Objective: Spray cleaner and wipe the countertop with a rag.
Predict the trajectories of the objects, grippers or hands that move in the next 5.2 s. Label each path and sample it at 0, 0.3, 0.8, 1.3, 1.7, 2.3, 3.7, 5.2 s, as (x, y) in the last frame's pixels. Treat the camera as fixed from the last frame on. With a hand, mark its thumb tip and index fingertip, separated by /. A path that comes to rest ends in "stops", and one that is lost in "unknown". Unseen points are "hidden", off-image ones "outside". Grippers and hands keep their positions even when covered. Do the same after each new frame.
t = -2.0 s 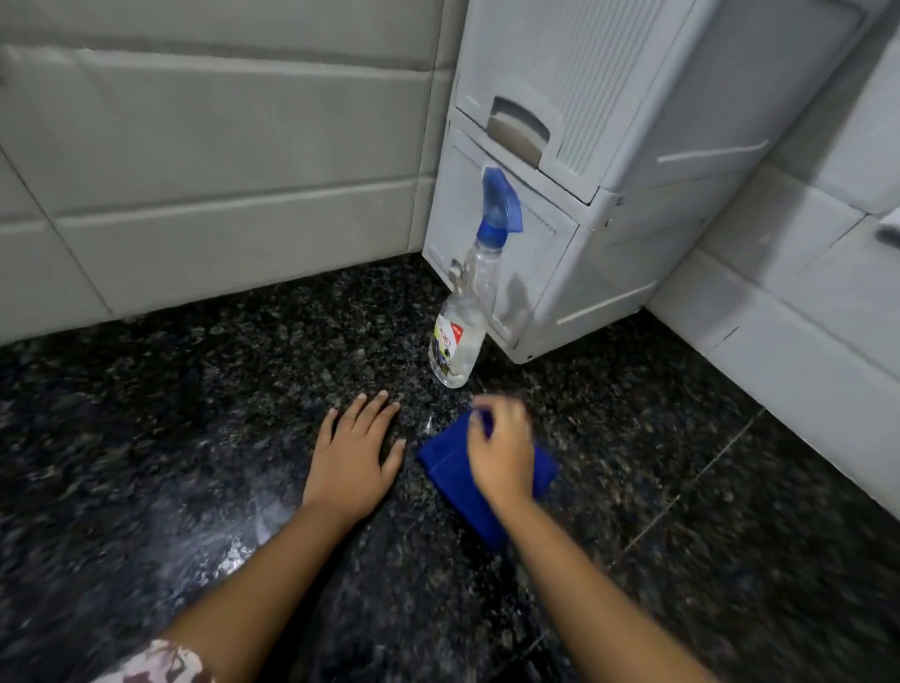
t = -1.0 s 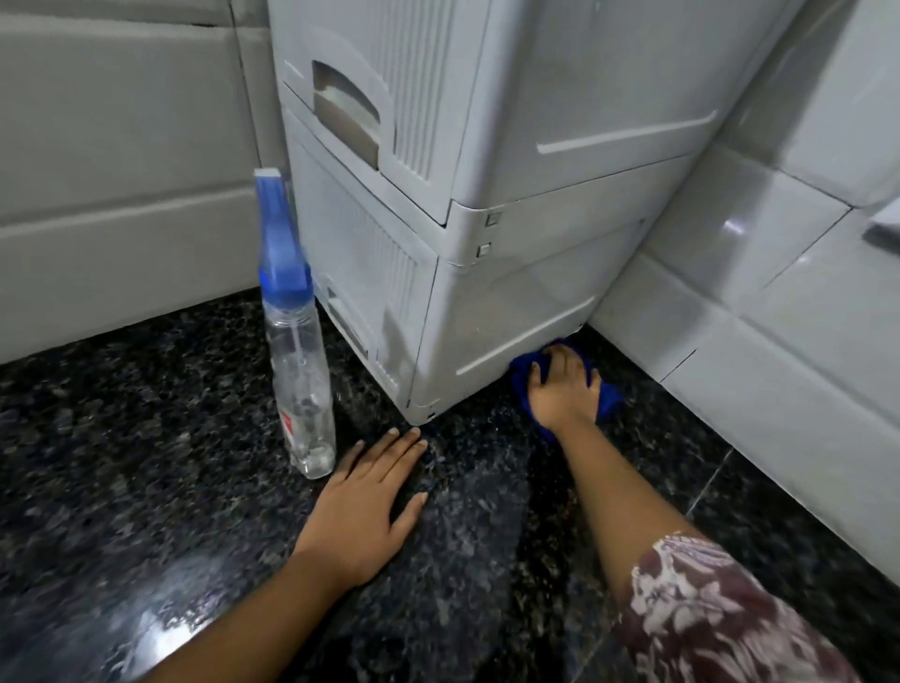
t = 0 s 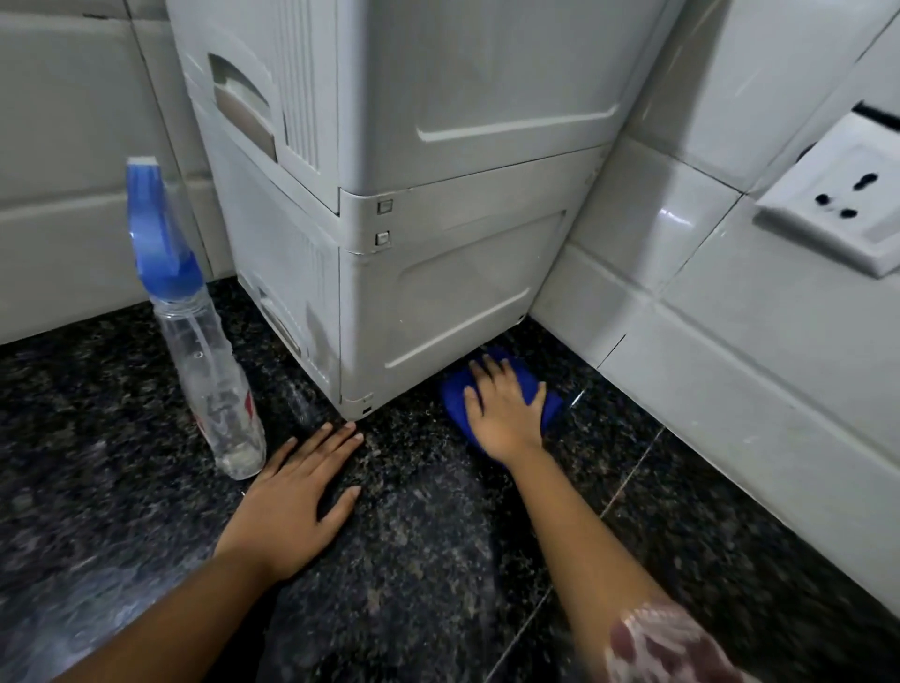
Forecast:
folded blue rag: (499, 399) (558, 410) (492, 448) (432, 566) (375, 665) (577, 542) (697, 502) (716, 516)
left hand: (355, 485)/(363, 430) (355, 483)/(361, 428) (353, 484)/(362, 428) (347, 488)/(358, 434) (347, 492)/(358, 439) (428, 535)/(430, 471) (440, 536)/(435, 466) (535, 615)/(539, 544)
right hand: (468, 387)/(471, 363) (526, 392)/(533, 371) (453, 446)/(452, 409) (383, 592)/(378, 534) outside/(304, 637) (538, 539)/(531, 491) (662, 467)/(678, 448) (682, 488)/(703, 462)

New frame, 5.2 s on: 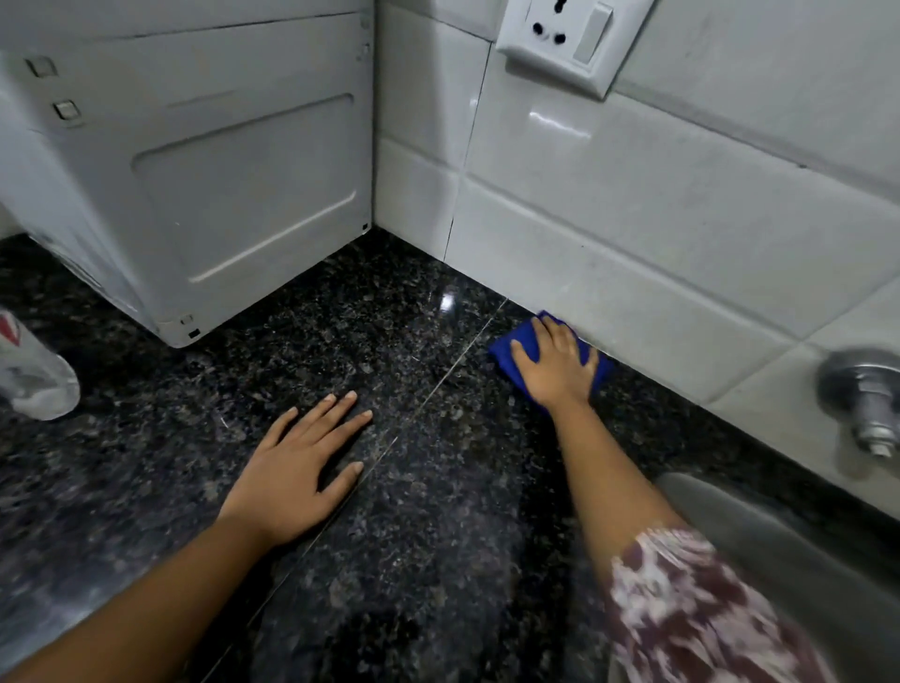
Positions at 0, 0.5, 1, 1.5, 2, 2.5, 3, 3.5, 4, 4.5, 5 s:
folded blue rag: (550, 360) (548, 490) (538, 545) (521, 481) (498, 493) (447, 538) (414, 548) (366, 610) outside outside (571, 536)
left hand: (361, 460)/(371, 408) (358, 460)/(368, 408) (357, 460)/(368, 406) (358, 460)/(368, 406) (355, 456)/(368, 405) (192, 635)/(210, 548) (188, 638)/(204, 547) (161, 632)/(203, 547) (176, 617)/(205, 545) outside/(360, 626) outside/(369, 625)
right hand: (516, 343)/(537, 320) (512, 491)/(517, 438) (510, 559)/(497, 496) (488, 489)/(478, 435) (464, 504)/(453, 449) (417, 555)/(395, 497) (384, 564)/(359, 507) (318, 628)/(308, 550) outside/(325, 616) outside/(431, 665) (535, 532)/(527, 476)

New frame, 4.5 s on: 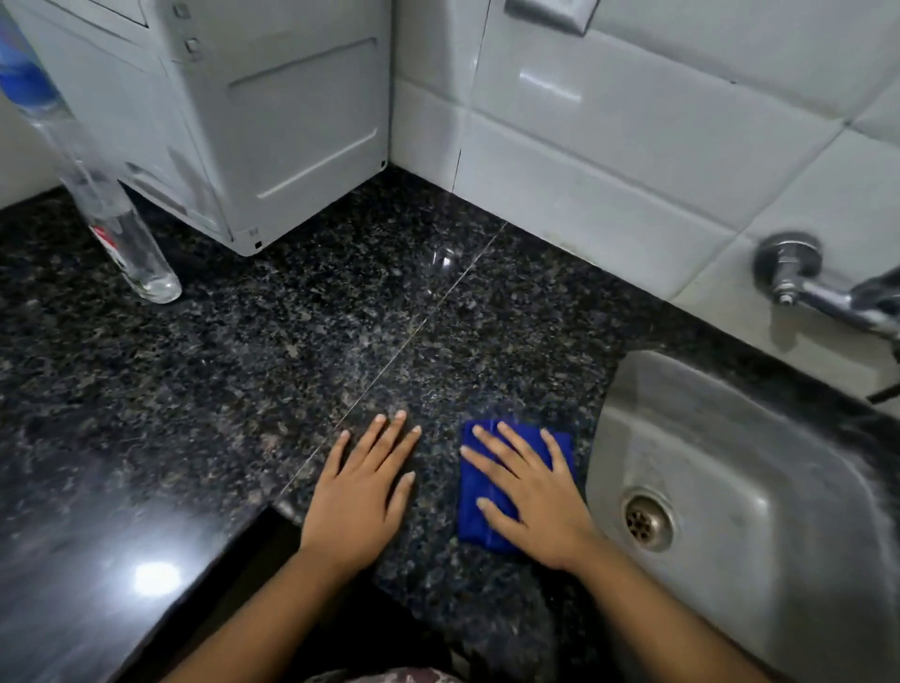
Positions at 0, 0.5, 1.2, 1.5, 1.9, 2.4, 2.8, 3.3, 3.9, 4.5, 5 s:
folded blue rag: (513, 482) (556, 382) (534, 434) (501, 527) (514, 592) (595, 575) (564, 569) outside outside outside (506, 554)
left hand: (408, 476)/(411, 434) (415, 469)/(419, 424) (415, 469)/(420, 424) (413, 484)/(413, 440) (442, 617)/(448, 517) (455, 631)/(449, 518) (456, 611)/(448, 511) outside/(610, 603) outside/(602, 606) (494, 660)/(482, 571) (400, 652)/(408, 580)
right hand: (479, 500)/(464, 450) (534, 376)/(527, 344) (509, 450)/(499, 405) (470, 560)/(457, 500) (471, 640)/(467, 568) (561, 596)/(572, 533) (534, 591)/(547, 522) outside outside/(898, 667) outside/(774, 669) (519, 517)/(541, 467)

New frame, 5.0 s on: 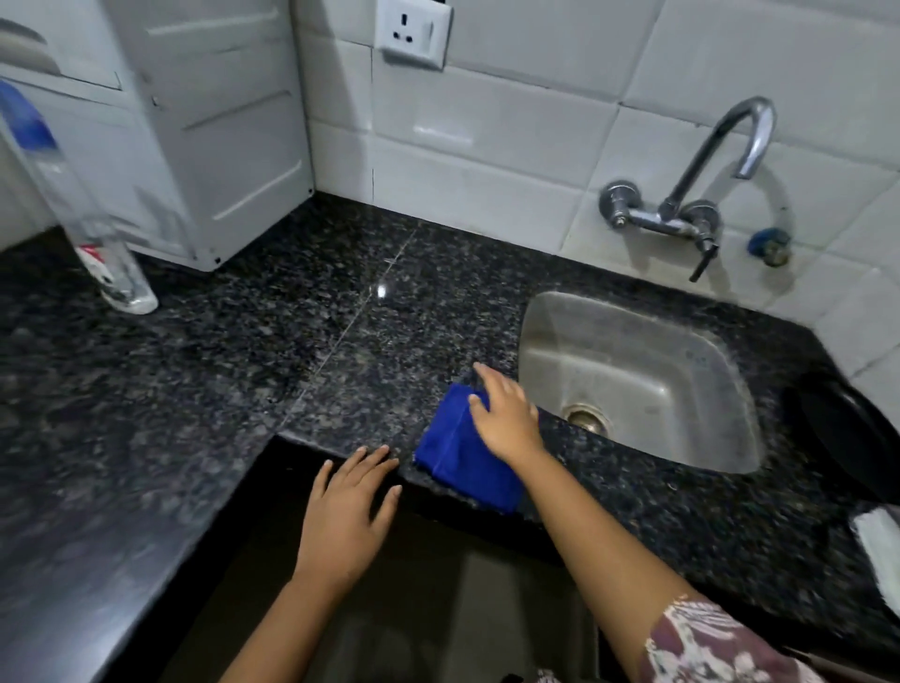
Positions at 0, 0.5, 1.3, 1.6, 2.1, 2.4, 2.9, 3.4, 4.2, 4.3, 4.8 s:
clear spray bottle with blue trigger head: (73, 208) (73, 208) (73, 208) (73, 208) (73, 208) (73, 208) (73, 208) (73, 208) outside outside outside
folded blue rag: (471, 448) (508, 431) (871, 431) (874, 445) (883, 452) stops
left hand: (398, 485)/(395, 457) (439, 441)/(424, 417) (842, 410)/(821, 413) (871, 419)/(839, 423) (752, 360)/(754, 356) (560, 317)/(567, 312) (220, 310)/(230, 297) outside (15, 428)/outside (23, 432)/outside (36, 439)/outside
right hand: (467, 392)/(477, 359) (519, 434)/(518, 420) outside outside (854, 394)/(860, 386) (697, 342)/(694, 330) (395, 284)/(396, 273) (198, 247)/(193, 239) (102, 272)/(96, 239) (111, 288)/(102, 256) (30, 325)/(135, 265)

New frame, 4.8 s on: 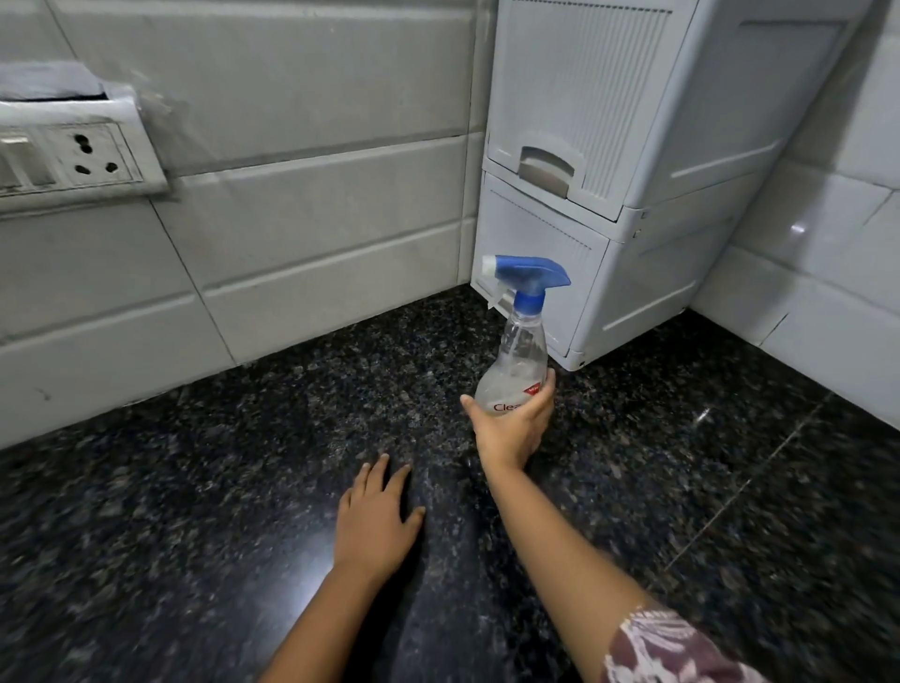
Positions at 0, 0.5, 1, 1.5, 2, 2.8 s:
clear spray bottle with blue trigger head: (519, 359) (608, 386) outside hidden hidden hidden
left hand: (423, 497)/(405, 452) (463, 458)/(459, 429) (762, 551)/(765, 528) outside outside outside
right hand: (457, 398)/(544, 372) (533, 427)/(627, 400) outside unknown

